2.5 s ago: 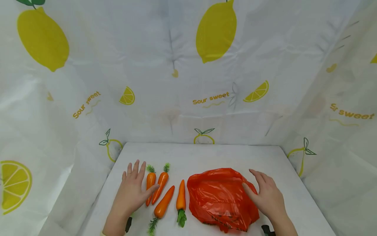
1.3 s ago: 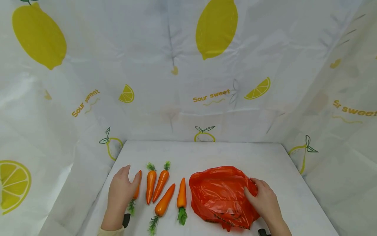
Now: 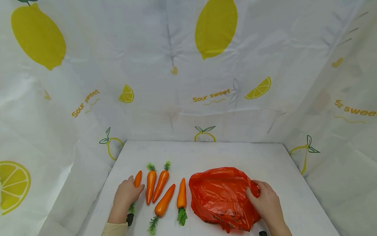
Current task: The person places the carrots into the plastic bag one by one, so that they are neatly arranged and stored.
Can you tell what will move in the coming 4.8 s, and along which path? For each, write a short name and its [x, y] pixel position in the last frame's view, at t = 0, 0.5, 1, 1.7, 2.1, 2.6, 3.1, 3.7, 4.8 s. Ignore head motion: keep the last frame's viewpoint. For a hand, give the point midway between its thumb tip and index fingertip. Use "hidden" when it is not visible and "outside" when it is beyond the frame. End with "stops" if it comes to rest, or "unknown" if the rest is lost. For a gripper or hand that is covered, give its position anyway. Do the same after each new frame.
orange toy carrot with green top: [136, 186] [136, 186] [136, 186] [134, 182] [135, 176] [142, 170] [149, 169] [153, 168] [159, 166]
left hand: [141, 183] [141, 189] [140, 191] [137, 186] [138, 179] [146, 172] [153, 172] [158, 170] [164, 169]

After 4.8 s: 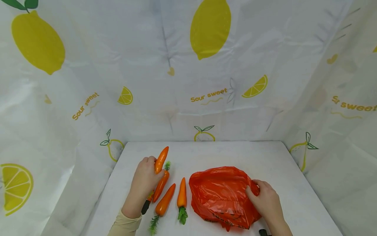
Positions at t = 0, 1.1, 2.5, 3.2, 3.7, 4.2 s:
orange toy carrot with green top: [158, 166] [164, 167] [177, 168] [185, 172] [191, 174] [196, 177]
left hand: [164, 169] [170, 169] [182, 170] [190, 174] [195, 177] [200, 181]

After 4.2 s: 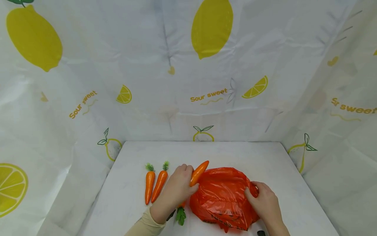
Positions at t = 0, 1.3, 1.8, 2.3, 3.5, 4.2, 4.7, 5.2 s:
orange toy carrot with green top: [195, 178] [203, 183] [208, 187] [213, 189] [219, 194] [224, 198] [226, 201] [227, 206]
left hand: [199, 182] [207, 186] [212, 190] [217, 193] [223, 198] [228, 202] [231, 205] [233, 209]

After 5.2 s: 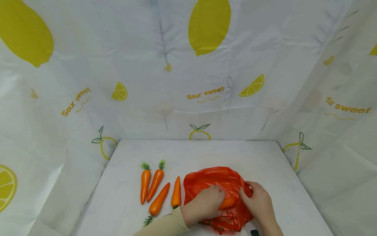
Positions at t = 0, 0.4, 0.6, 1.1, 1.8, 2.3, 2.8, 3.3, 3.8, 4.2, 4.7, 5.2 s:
left hand: [229, 208] [229, 211] [229, 212] [229, 212] [229, 212] [229, 210] [229, 209] [223, 199] [214, 192] [203, 182] [189, 177] [180, 173]

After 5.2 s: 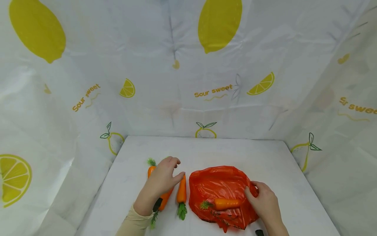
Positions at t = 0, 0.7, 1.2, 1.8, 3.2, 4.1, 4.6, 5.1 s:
left hand: [186, 171] [172, 169] [165, 169] [154, 164] [155, 168] [155, 175] stops

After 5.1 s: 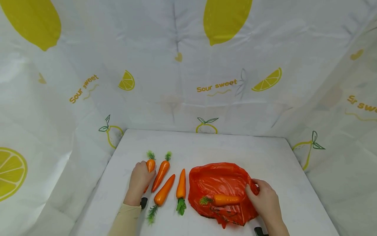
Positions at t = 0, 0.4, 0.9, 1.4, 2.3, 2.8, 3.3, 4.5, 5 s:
orange toy carrot with green top: [150, 172] [148, 170] [147, 168] [146, 165] [144, 161] [144, 159] [145, 158] [151, 157] [153, 157]
left hand: [154, 170] [153, 169] [151, 167] [150, 164] [149, 158] [149, 155] [149, 154] [157, 153] [159, 152]

